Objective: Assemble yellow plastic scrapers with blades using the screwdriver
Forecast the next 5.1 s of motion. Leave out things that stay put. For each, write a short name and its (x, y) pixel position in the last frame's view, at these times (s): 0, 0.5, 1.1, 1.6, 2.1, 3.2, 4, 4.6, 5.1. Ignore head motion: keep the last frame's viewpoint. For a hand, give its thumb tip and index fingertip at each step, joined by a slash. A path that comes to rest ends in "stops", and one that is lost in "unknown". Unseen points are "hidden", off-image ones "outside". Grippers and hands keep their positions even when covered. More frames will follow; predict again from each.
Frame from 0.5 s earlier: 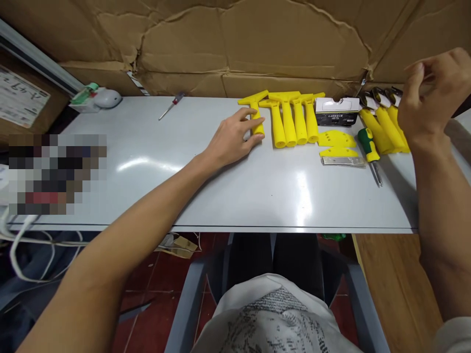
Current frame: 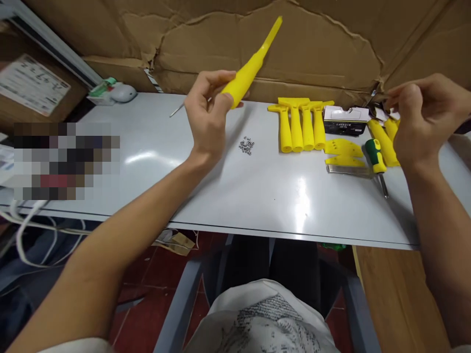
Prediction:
yellow T-shaped scraper handle: (249, 73) (311, 157) (273, 184) (273, 184) (273, 184) (266, 178) (263, 184) (263, 183) (270, 173)
left hand: (247, 81)/(237, 81) (279, 152)/(278, 151) (256, 160)/(251, 139) (262, 142)/(256, 137) (255, 150)/(247, 134) (262, 127)/(253, 132) (263, 146)/(256, 142) (276, 149)/(264, 150) (270, 178)/(274, 174)
right hand: (406, 86)/(387, 95) (338, 135)/(329, 135) (297, 183)/(294, 179) (290, 177)/(286, 179) (292, 175)/(287, 181) (300, 198)/(291, 187) (290, 176)/(283, 157) (327, 144)/(331, 145) (347, 168)/(337, 166)

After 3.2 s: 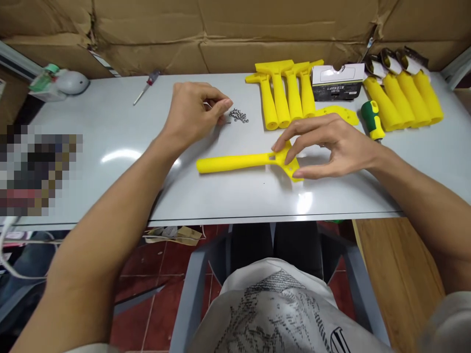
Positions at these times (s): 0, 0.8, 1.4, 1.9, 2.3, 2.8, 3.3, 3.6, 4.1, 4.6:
steel scraper blade: hidden hidden hidden hidden hidden (334, 134) (285, 133) (279, 139) (294, 132) (282, 141)
left hand: (240, 102)/(234, 111) (246, 125)/(239, 121) (257, 126)/(247, 130) (256, 160)/(263, 156) (260, 141)/(259, 141) (258, 141)/(257, 143) (287, 146)/(280, 127) (294, 148)/(279, 146) (294, 140)/(278, 139) (277, 121)/(258, 114)
right hand: (290, 179)/(281, 168) (279, 155)/(270, 135) (318, 112)/(323, 113) (344, 139)/(333, 139) (341, 137)/(337, 124) (339, 141)/(338, 129) (288, 145)/(293, 139) (274, 153)/(286, 151) (295, 137)/(282, 138) (299, 144)/(284, 156)

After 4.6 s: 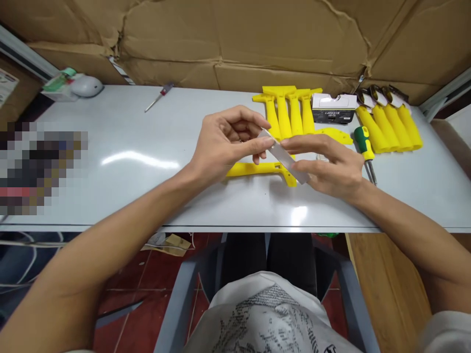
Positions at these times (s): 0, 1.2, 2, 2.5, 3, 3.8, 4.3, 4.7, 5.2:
yellow T-shaped scraper handle: (256, 169) (256, 169) (256, 169) (262, 166) (260, 162) (259, 165) (257, 166) (255, 167) (260, 159)
steel scraper blade: (284, 157) (293, 156) (300, 142) (295, 160) (295, 157) (288, 168) (288, 168) (288, 168) (291, 155)
yellow plastic clamp plate: hidden hidden hidden hidden hidden (330, 134) (329, 134) (358, 109) (310, 150)
left hand: (283, 141)/(266, 132) (297, 176)/(282, 180) (292, 164)/(280, 165) (268, 167)/(273, 159) (267, 163)/(274, 157) (266, 170)/(281, 169) (265, 169)/(284, 168) (266, 170)/(280, 172) (264, 164)/(284, 159)
right hand: (300, 161)/(287, 171) (287, 160)/(298, 150) (293, 136)/(309, 136) (289, 160)/(296, 141) (284, 159)/(298, 133) (334, 113)/(344, 96) (336, 137)/(332, 132) (350, 106)/(349, 103) (307, 145)/(311, 119)

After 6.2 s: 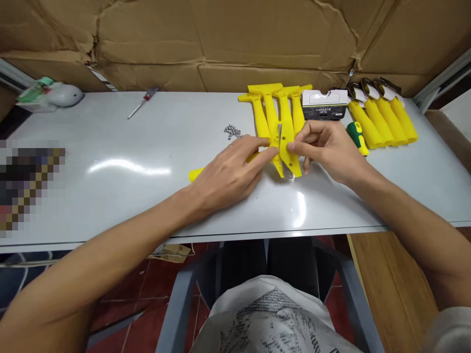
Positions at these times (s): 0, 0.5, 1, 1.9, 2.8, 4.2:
steel scraper blade: (282, 149) (273, 146) (265, 143) (270, 148) (268, 143) (280, 147)
yellow plastic clamp plate: (288, 149) (279, 149) (271, 151) (273, 156) (272, 151) (268, 149)
left hand: (256, 163)/(279, 155) (270, 163)/(267, 124) (274, 155)/(261, 151) (281, 163)/(259, 157) (280, 164)/(261, 152) (281, 161)/(264, 148)
right hand: (276, 149)/(296, 148) (267, 151)/(288, 146) (264, 160)/(278, 153) (267, 161)/(280, 157) (268, 154)/(273, 153) (269, 151)/(281, 150)

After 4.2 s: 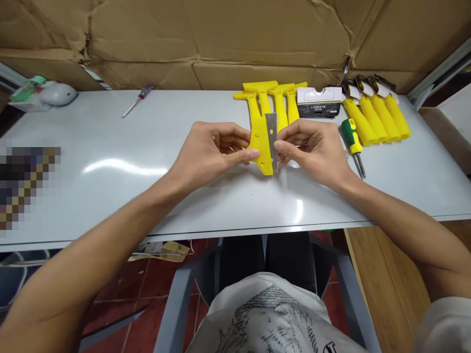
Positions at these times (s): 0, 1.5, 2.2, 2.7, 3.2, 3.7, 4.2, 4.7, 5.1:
yellow T-shaped scraper handle: (239, 154) (172, 122) (182, 122) (209, 139) (231, 156) (233, 159) (232, 158) (227, 157) (195, 138)
steel scraper blade: (272, 143) (194, 78) (204, 86) (240, 114) (269, 149) (272, 152) (270, 153) (264, 150) (224, 102)
yellow plastic clamp plate: (261, 145) (186, 83) (196, 89) (231, 116) (260, 150) (263, 153) (261, 154) (256, 150) (215, 106)
small metal screw: hidden hidden hidden (265, 129) (263, 134) (260, 139) (257, 145) (253, 142) (207, 97)
left hand: (274, 158)/(257, 145) (208, 83)/(191, 93) (218, 94)/(197, 98) (243, 125)/(232, 119) (264, 160)/(256, 150) (266, 164)/(258, 151) (261, 163)/(256, 151) (268, 162)/(247, 141) (241, 125)/(215, 103)
right hand: (261, 147)/(275, 147) (235, 133)/(231, 139) (235, 130)/(238, 141) (264, 133)/(265, 128) (259, 144)/(263, 136) (249, 145)/(266, 148) (248, 145)/(265, 152) (253, 147)/(265, 149) (267, 153)/(272, 149)

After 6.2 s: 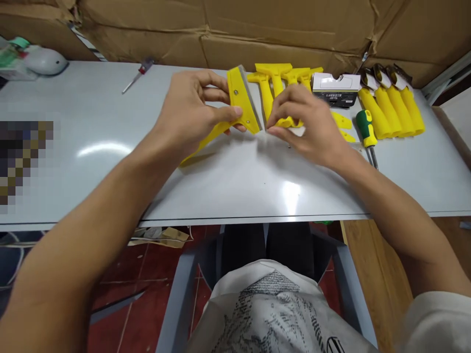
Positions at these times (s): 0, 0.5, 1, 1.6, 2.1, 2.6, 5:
yellow T-shaped scraper handle: (217, 131) (247, 147) (243, 141) (244, 144) (229, 141) (237, 133) (237, 129)
steel scraper blade: (251, 98) hidden hidden (283, 125) (294, 142) (295, 147) (299, 150)
yellow plastic clamp plate: (242, 100) (270, 133) (270, 130) (274, 131) (285, 144) (289, 145) (294, 149)
green and yellow screwdriver: (367, 132) (367, 132) (367, 132) (367, 132) (367, 132) (432, 44) hidden
left hand: (268, 118)/(237, 97) (292, 144)/(263, 126) (288, 142)/(264, 126) (292, 136)/(272, 138) (271, 146)/(277, 148) (276, 146)/(276, 155) (289, 143)/(279, 146)
right hand: (264, 125)/(262, 130) (267, 116)/(265, 129) (266, 119)/(274, 123) (259, 125)/(273, 112) unknown

